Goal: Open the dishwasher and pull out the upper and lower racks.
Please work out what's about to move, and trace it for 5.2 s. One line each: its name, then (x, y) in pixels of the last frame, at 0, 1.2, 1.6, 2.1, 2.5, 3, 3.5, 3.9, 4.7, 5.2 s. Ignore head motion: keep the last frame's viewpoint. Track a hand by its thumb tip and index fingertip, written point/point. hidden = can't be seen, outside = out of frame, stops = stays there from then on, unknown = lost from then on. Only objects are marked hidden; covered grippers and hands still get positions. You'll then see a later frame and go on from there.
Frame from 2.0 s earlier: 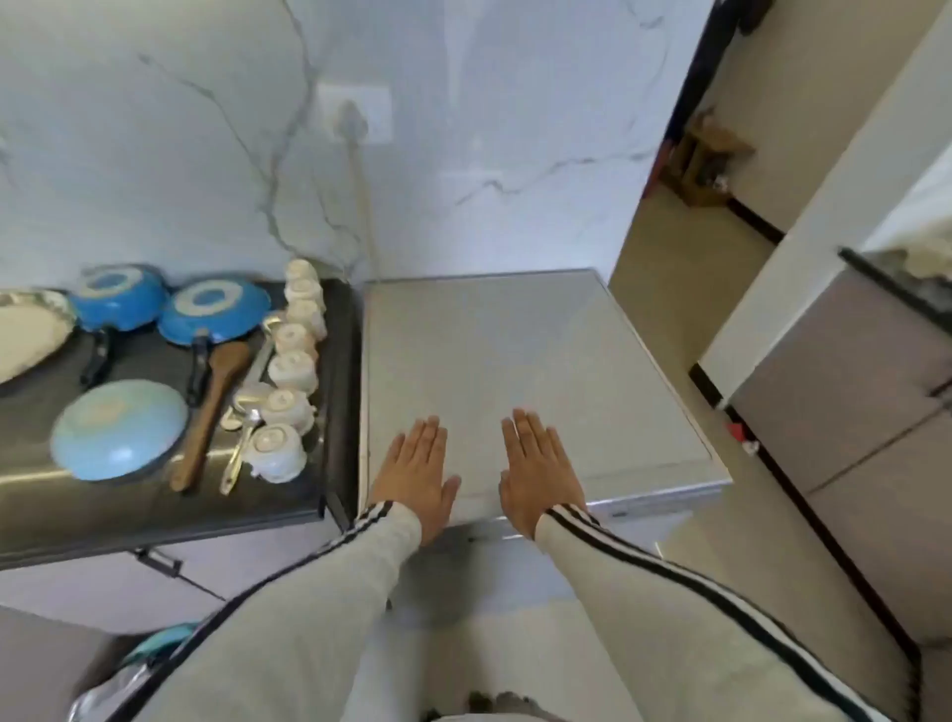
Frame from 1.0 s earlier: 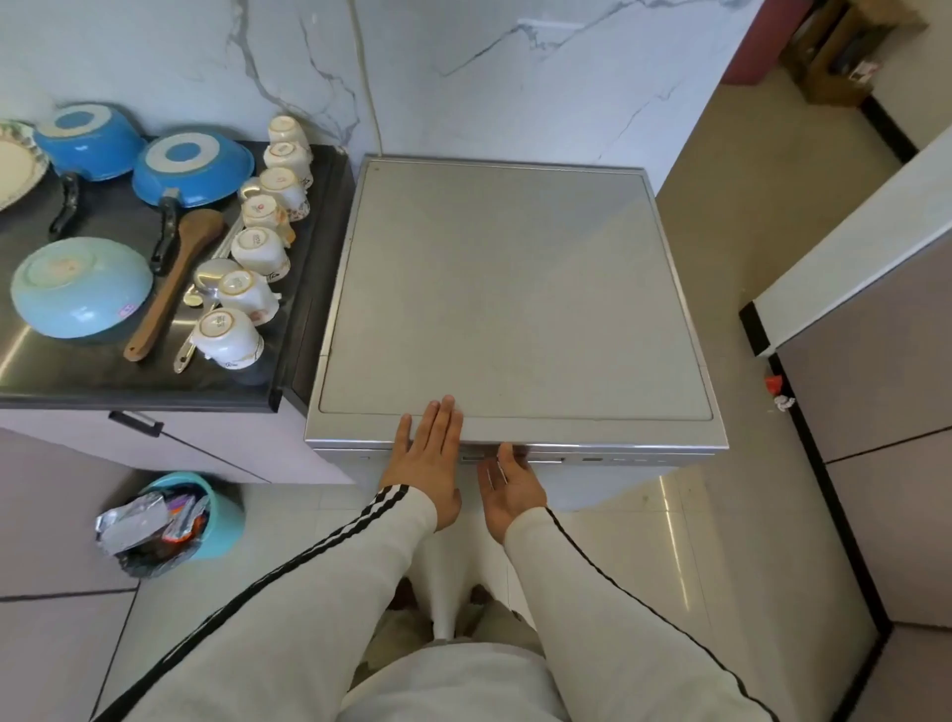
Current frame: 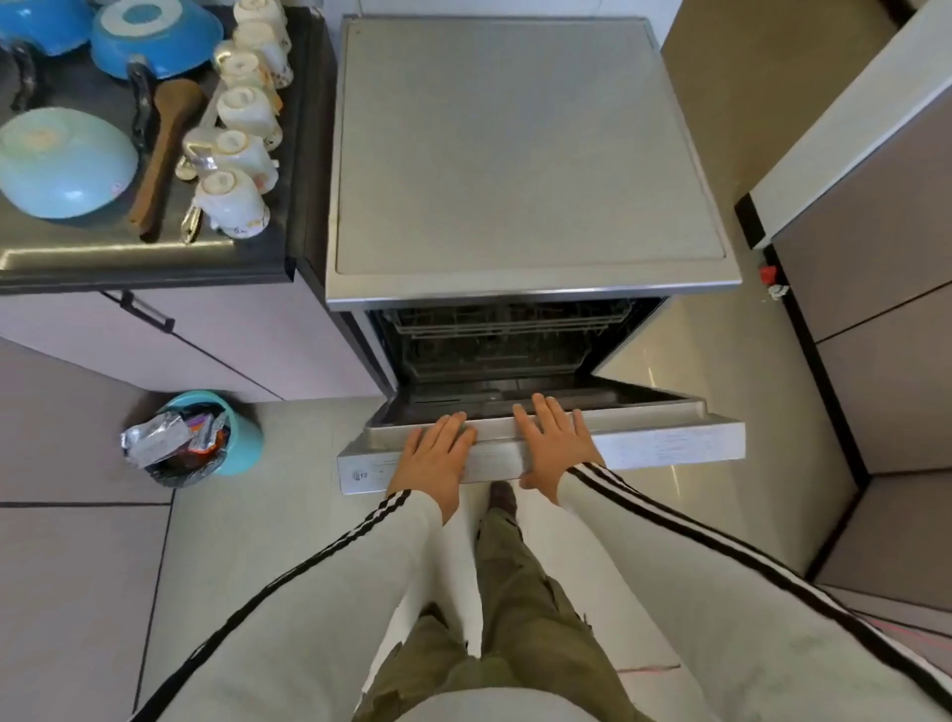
dishwasher door: (528, 432) (505, 495) stops
upper wire dishwasher rack: (506, 317) (506, 317) (506, 317) (506, 317) (506, 317) (500, 278) (502, 309) (509, 355) (523, 439) (523, 438)
left hand: (455, 468)/(470, 421) (478, 659)/(467, 611) (475, 653)/(465, 607) (482, 594)/(468, 554) (478, 435)/(466, 396) (463, 367)/(449, 321) (472, 425)/(455, 377) (479, 512)/(459, 459) (491, 656)/(464, 584) (406, 616)/(370, 554)
right hand: (519, 474)/(521, 401) (510, 651)/(502, 609) (505, 642)/(499, 606) (517, 580)/(508, 543) (516, 416)/(514, 383) (518, 360)/(507, 316) (514, 416)/(515, 369) (525, 504)/(524, 451) (534, 636)/(546, 577) (457, 602)/(464, 545)

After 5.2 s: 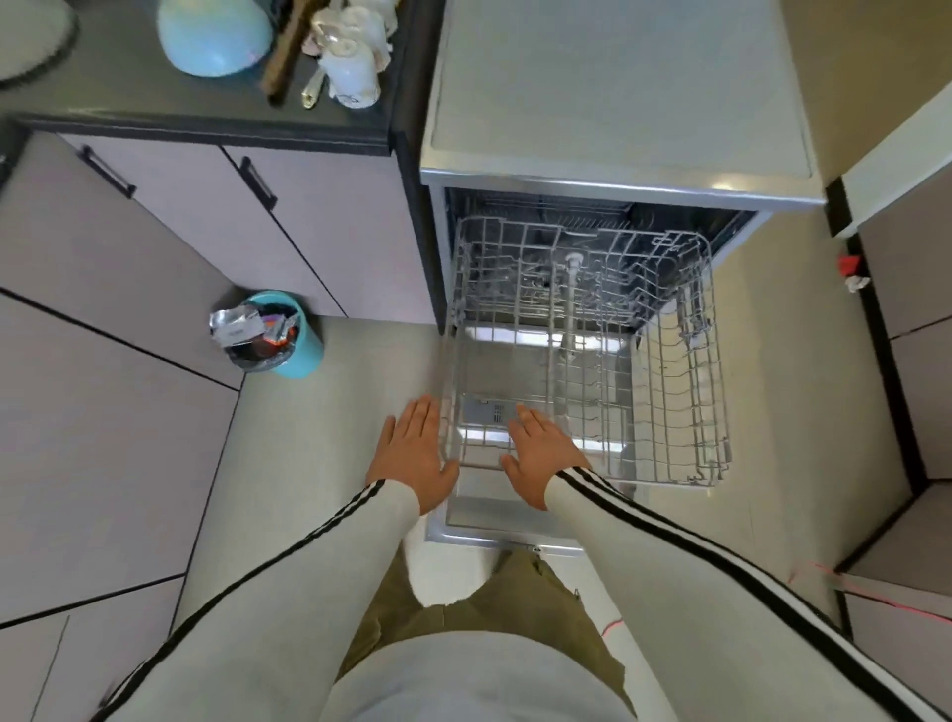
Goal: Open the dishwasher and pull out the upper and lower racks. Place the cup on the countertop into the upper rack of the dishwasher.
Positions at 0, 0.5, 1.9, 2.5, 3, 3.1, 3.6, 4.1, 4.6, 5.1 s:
white teacup: (351, 71) (351, 71) (354, 73) (409, 214) (457, 411) (466, 418) (473, 433) (459, 434) (464, 429) (472, 436)
white teacup: (364, 33) (364, 33) (371, 39) (417, 34) (491, 307) (485, 334) (480, 397) (464, 409) (468, 398) hidden
left hand: (456, 450)/(431, 394) (225, 344)/(207, 291) (346, 43)/(382, 5) (380, 58)/outside (451, 294)/(499, 293) (454, 316)/(497, 325) (463, 383)/(496, 391) (456, 394)/(487, 406) (468, 379)/(499, 375) (441, 238)/(468, 225)
right hand: (503, 448)/(513, 409) (281, 322)/(303, 281) (321, 72)/(365, 45) (366, 205)/(424, 187) (421, 390)/(477, 397) (436, 400)/(491, 408) (469, 441)/(499, 422) (451, 445)/(487, 423) (460, 439)/(494, 418) (426, 268)/(466, 247)

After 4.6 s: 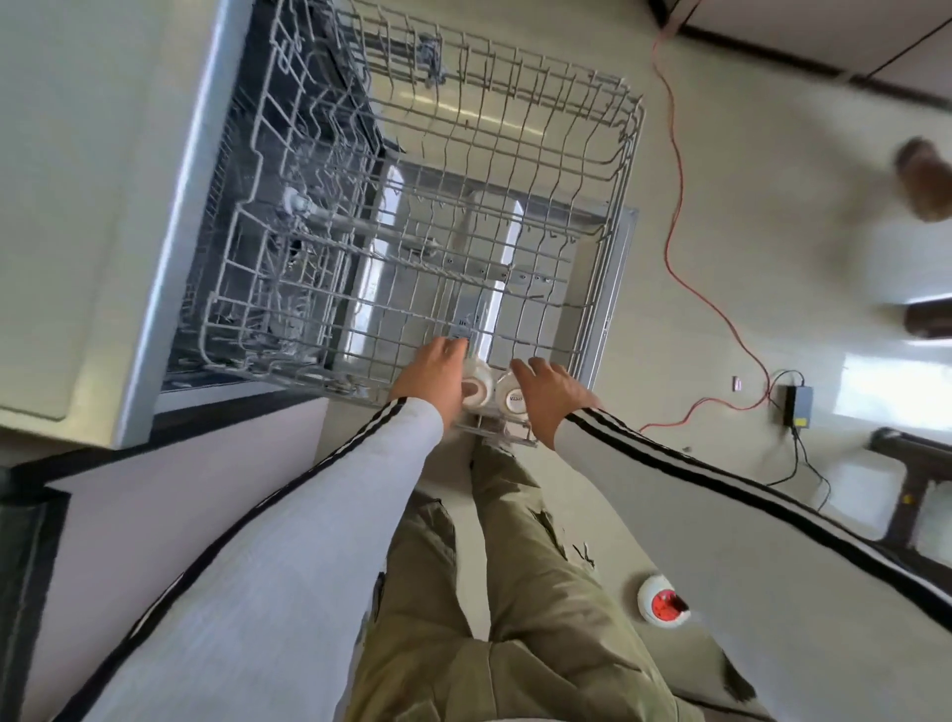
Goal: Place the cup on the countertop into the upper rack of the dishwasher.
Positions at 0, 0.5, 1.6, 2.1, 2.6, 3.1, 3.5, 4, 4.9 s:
white teacup: outside outside outside outside outside (410, 409) (418, 355) (418, 368) (413, 378)
orange-patterned teacup: outside outside outside outside outside (296, 383) (376, 342) (386, 353) (376, 365)
left hand: (459, 385)/(459, 343) (272, 426)/(251, 374) outside outside outside (296, 440)/(292, 368) (343, 365)/(373, 328) (366, 365)/(382, 341) (339, 384)/(333, 328)
right hand: (541, 409)/(517, 360) (332, 459)/(301, 386) outside outside outside (377, 450)/(419, 374) (429, 381)/(398, 328) (441, 387)/(398, 348) (368, 375)/(350, 333)

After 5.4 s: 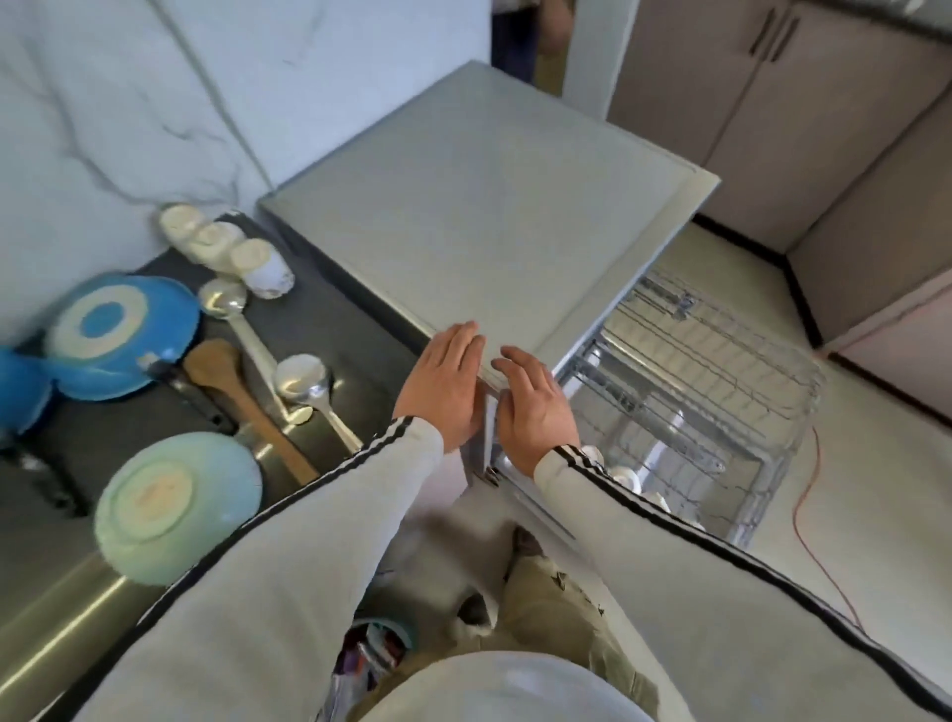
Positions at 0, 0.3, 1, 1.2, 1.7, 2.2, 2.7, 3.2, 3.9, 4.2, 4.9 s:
white floral cup: (262, 268) (262, 268) (258, 273) (261, 273) (312, 279) (530, 344) (661, 437) (613, 431) (700, 484) (703, 505) (720, 478)
white teacup: (219, 244) (219, 244) (225, 235) (229, 239) (249, 243) (489, 303) (630, 414) (566, 423) (563, 429) stops
left hand: (478, 380)/(475, 336) (333, 322)/(304, 280) (203, 258)/(201, 200) (215, 259)/(216, 210) (245, 288)/(230, 215) (474, 341)/(482, 276) (607, 438)/(639, 393) (564, 442)/(559, 406) (586, 443)/(583, 398) (632, 466)/(638, 428) (630, 459)/(637, 419)
right hand: (505, 394)/(499, 364) (366, 334)/(354, 305) (241, 282)/(244, 235) (242, 282)/(246, 236) (306, 297)/(292, 240) (517, 369)/(547, 312) (652, 454)/(677, 409) (616, 441)/(620, 401) (694, 493)/(714, 462) (719, 526)/(718, 488) (738, 510)/(722, 471)

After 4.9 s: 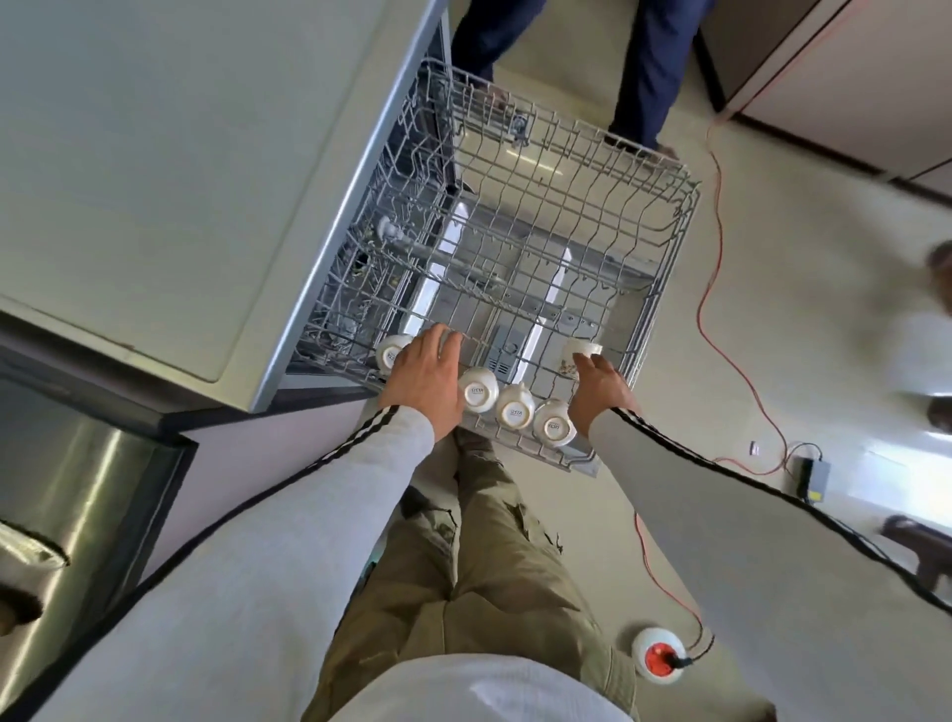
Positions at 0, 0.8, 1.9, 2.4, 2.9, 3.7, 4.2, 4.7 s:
white floral cup: outside outside outside outside outside (549, 260) (540, 343) (530, 364)
steel ladle: outside outside outside outside outside (375, 202) (492, 243) (495, 168)
left hand: (455, 388)/(455, 335) (91, 328)/(7, 269) outside outside outside (375, 150)/(394, 172) (486, 234)/(500, 236) (501, 168)/(516, 170)
right hand: (592, 399)/(577, 353) (118, 318)/(68, 263) outside outside outside (549, 290)/(543, 235) (542, 360)/(550, 316) (530, 385)/(547, 341)

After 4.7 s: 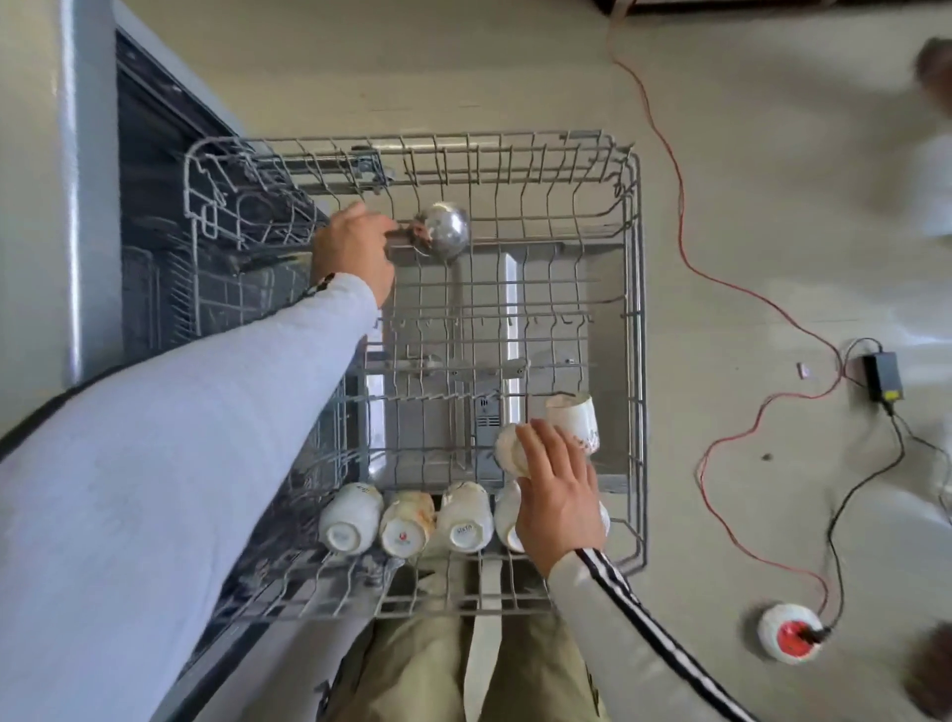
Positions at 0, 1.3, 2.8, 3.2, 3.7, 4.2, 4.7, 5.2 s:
white floral cup: (573, 421) (560, 417) (568, 467) (566, 459) (565, 473) (556, 463) (561, 464) (571, 539)
white floral cup: (518, 450) (524, 436) (498, 428) (496, 427) (494, 427) (490, 430) (479, 431) (479, 431)
steel ladle: (357, 243) (365, 214) stops
left hand: (366, 238)/(388, 228) (542, 495)/(525, 427) (507, 499)/(490, 432) (521, 495)/(496, 435) (510, 481)/(494, 431) (516, 478)/(503, 415) (466, 464)/(458, 416) (407, 595)/(366, 524)
right hand: (527, 492)/(524, 429) (547, 430)/(582, 389) (571, 491)/(578, 449) (563, 472)/(578, 427) (553, 498)/(582, 458) (536, 486)/(556, 431) (548, 467)/(559, 419) (455, 593)/(446, 517)

